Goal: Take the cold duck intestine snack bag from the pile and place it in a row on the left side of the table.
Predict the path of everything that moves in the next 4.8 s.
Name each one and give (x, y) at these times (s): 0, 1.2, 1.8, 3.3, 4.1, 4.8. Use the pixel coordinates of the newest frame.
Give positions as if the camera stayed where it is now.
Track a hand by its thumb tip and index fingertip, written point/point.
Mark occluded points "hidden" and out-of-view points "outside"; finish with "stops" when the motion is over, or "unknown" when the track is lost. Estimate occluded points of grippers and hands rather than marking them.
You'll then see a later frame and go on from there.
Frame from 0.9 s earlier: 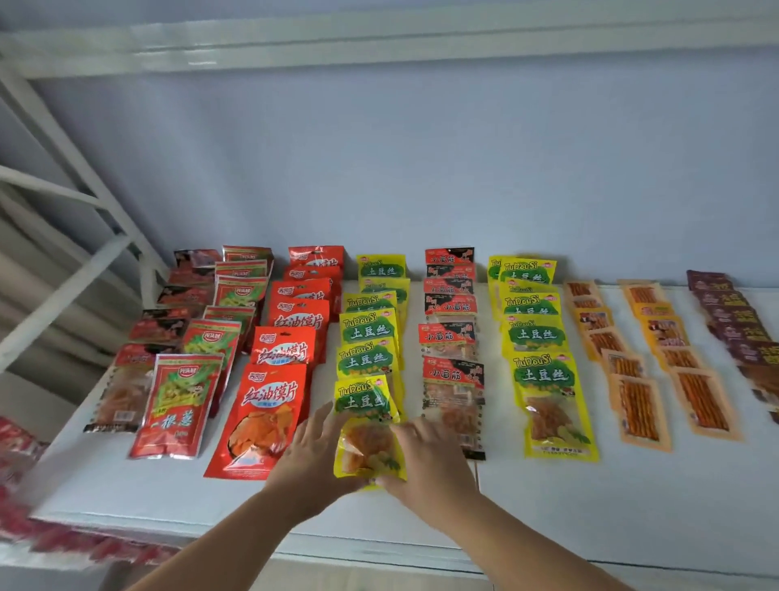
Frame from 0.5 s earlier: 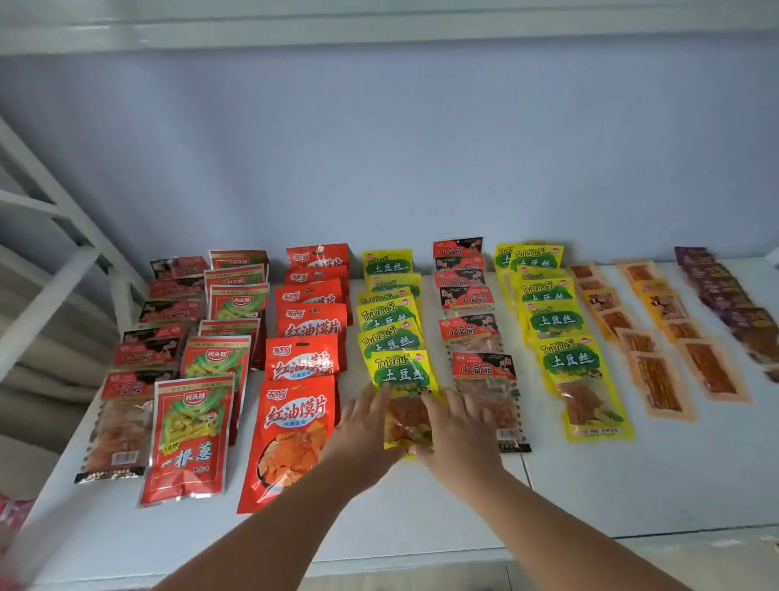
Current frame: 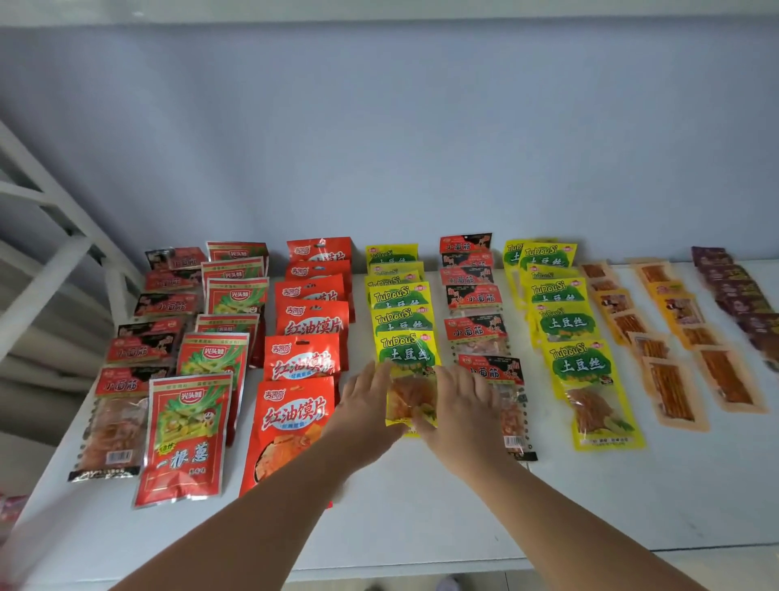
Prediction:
red chili bread slices bag: (290, 433) (306, 398) stops
red and green scallion snack bag: (185, 439) (185, 439) (185, 439) (215, 404) (230, 397) (230, 397)
clear duck intestine bag with red-black top: (118, 420) (118, 420) (118, 420) (118, 420) (129, 419) (145, 383)
left hand: (409, 420)/(386, 354) (310, 437)/(298, 376) (310, 309)/(296, 293) (199, 456)/(193, 383) (118, 469)/(115, 405) (147, 403)/(120, 361)
right hand: (412, 417)/(439, 373) (302, 437)/(318, 384) (313, 320)/(341, 292) (197, 456)/(205, 400) (114, 474)/(125, 431) (139, 422)/(145, 379)

